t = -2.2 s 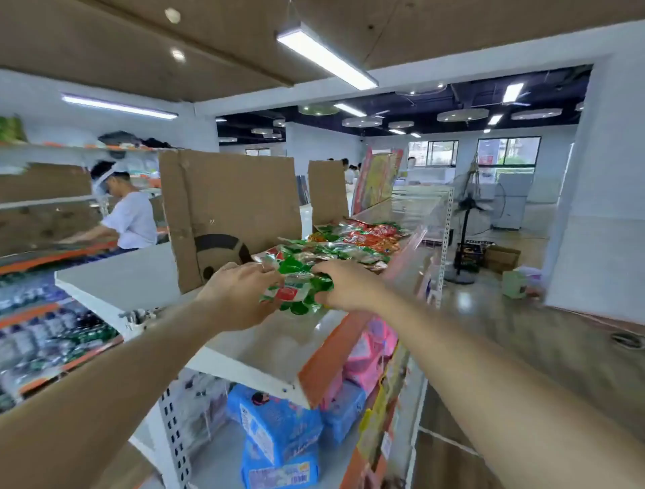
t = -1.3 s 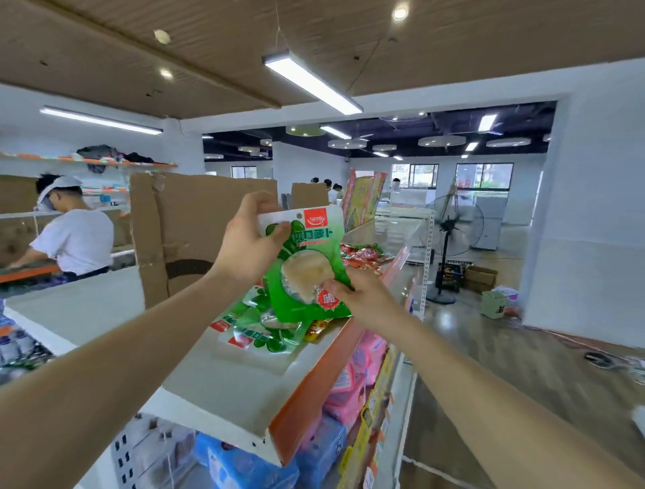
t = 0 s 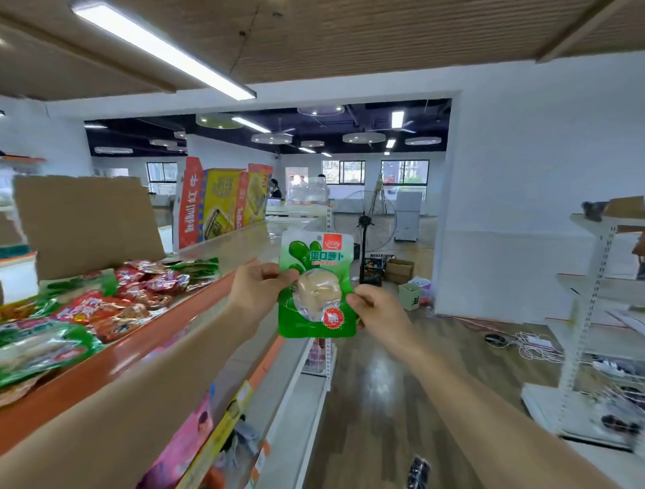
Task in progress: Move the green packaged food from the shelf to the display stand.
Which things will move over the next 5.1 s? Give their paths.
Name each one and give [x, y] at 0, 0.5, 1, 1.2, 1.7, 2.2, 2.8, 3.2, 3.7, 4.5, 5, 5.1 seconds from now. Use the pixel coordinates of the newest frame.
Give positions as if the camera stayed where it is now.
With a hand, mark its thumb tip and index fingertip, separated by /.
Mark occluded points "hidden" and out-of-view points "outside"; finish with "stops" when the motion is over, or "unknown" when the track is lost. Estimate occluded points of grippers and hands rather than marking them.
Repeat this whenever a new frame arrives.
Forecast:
green pickled radish packet: [316, 285] [312, 241] [301, 239] [304, 237] [321, 217] [315, 215] [294, 208] [284, 207] [283, 212] [281, 219] [288, 216] [288, 216]
left hand: [296, 275]/[297, 280] [295, 229]/[299, 237] [286, 232]/[291, 237] [291, 229]/[295, 235] [309, 211]/[312, 216] [304, 210]/[302, 217] [282, 204]/[281, 211] [271, 205]/[272, 211] [271, 210]/[272, 213] [269, 217]/[270, 219] [285, 204]/[277, 200] [288, 205]/[278, 200]
right hand: [346, 297]/[351, 313] [333, 247]/[338, 258] [318, 243]/[320, 253] [319, 240]/[319, 248] [332, 221]/[330, 225] [325, 218]/[325, 221] [302, 211]/[302, 214] [290, 210]/[291, 212] [285, 212]/[287, 215] [284, 217]/[287, 218] [285, 204]/[279, 199] [286, 204]/[279, 196]

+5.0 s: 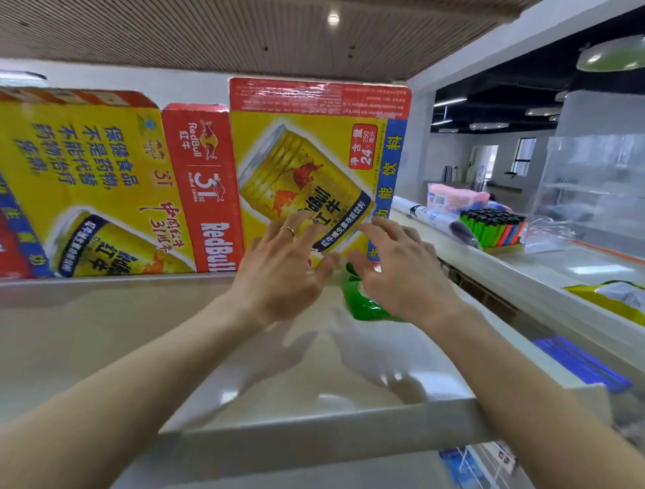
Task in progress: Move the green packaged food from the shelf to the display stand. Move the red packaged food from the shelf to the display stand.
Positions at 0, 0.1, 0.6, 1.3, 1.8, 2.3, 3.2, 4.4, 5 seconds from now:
left hand: [337, 251]/[327, 224] [312, 261]/[304, 225] outside unknown
right hand: [352, 249]/[358, 221] [322, 250]/[329, 211] outside unknown

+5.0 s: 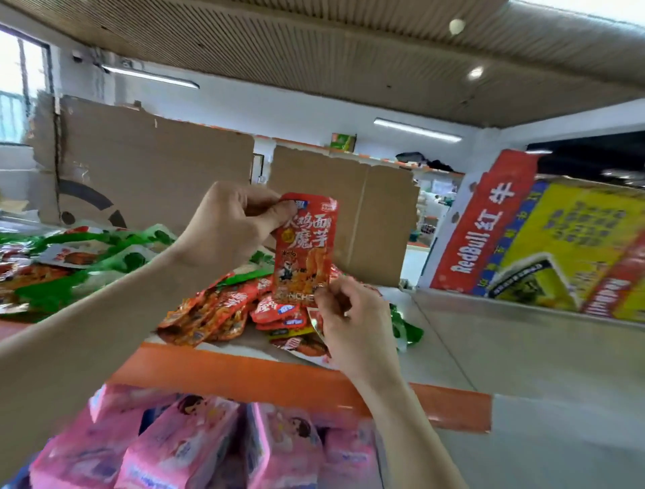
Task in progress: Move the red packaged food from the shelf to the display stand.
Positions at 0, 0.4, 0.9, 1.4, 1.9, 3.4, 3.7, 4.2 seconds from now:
red konjac snack packet: [303, 249] [442, 293] outside outside [572, 292] [469, 309] stops
left hand: [296, 206]/[301, 221] [447, 245]/[446, 261] [643, 302]/outside outside [556, 255]/[555, 260] [452, 289]/[447, 299] [462, 277]/[457, 288] [539, 286]/[512, 247]
right hand: [321, 288]/[323, 312] [450, 336]/[472, 373] outside outside [579, 322]/[607, 345] [490, 313]/[495, 316] [503, 293]/[507, 299] [540, 282]/[542, 245]

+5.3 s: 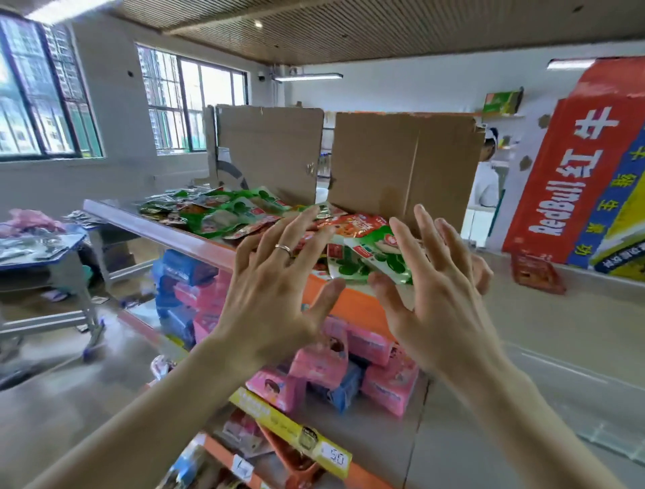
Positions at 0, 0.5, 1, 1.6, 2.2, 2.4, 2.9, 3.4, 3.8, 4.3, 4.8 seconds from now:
red konjac snack packet: hidden [211, 218] [236, 221] [229, 219] [239, 199] [274, 220] [403, 269] outside outside outside [634, 226]
left hand: [340, 278]/[328, 227] [193, 243]/[195, 210] [192, 226]/[196, 200] [179, 200]/[193, 201] [239, 181]/[244, 190] [273, 187]/[273, 203] [402, 215]/[397, 239] outside outside outside [602, 188]/[589, 208]
right hand: [375, 274]/[393, 216] [222, 234]/[240, 202] [232, 227]/[249, 240] [240, 213]/[242, 228] [260, 224]/[249, 243] [296, 263]/[284, 281] [421, 326]/[418, 347] outside outside outside outside

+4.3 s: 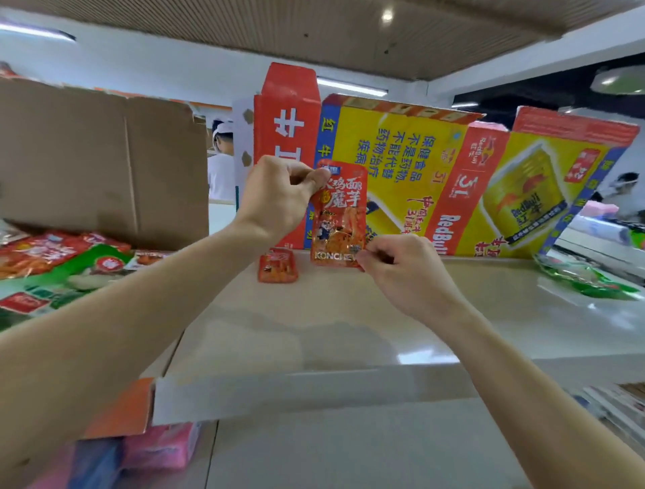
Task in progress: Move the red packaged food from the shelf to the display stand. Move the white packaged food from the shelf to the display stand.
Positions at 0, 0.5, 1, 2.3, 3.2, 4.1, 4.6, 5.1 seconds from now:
red konjac snack packet: [339, 214] [326, 213] [314, 258] [312, 267] stops
left hand: [332, 166]/[324, 185] [303, 181]/[299, 199] [298, 235]/[288, 244] [309, 225]/[303, 230] [345, 301]/[319, 251] outside unknown
right hand: [360, 251]/[371, 273] [347, 234]/[349, 245] [329, 268]/[337, 273] [329, 234]/[343, 243] [372, 278]/[363, 229] outside unknown

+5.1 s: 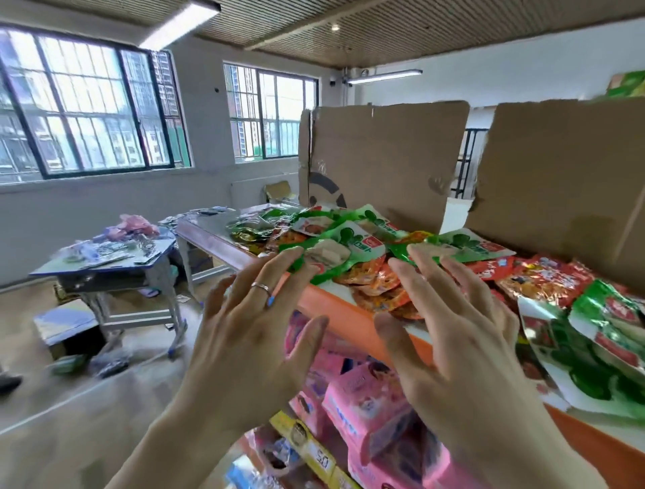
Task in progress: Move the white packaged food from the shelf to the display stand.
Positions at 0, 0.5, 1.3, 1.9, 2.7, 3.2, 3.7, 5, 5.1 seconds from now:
small white snack packet with red top: [312, 226] [312, 226] [315, 227] [305, 218] [436, 303] hidden hidden hidden hidden
left hand: [318, 319]/[310, 268] [266, 258]/[272, 235] [302, 215]/[306, 209] [277, 217]/[278, 207] [401, 238]/[401, 259] unknown
right hand: [377, 313]/[389, 244] [315, 275]/[344, 217] [290, 254]/[333, 220] [286, 225]/[284, 250] [419, 333]/[416, 374] unknown

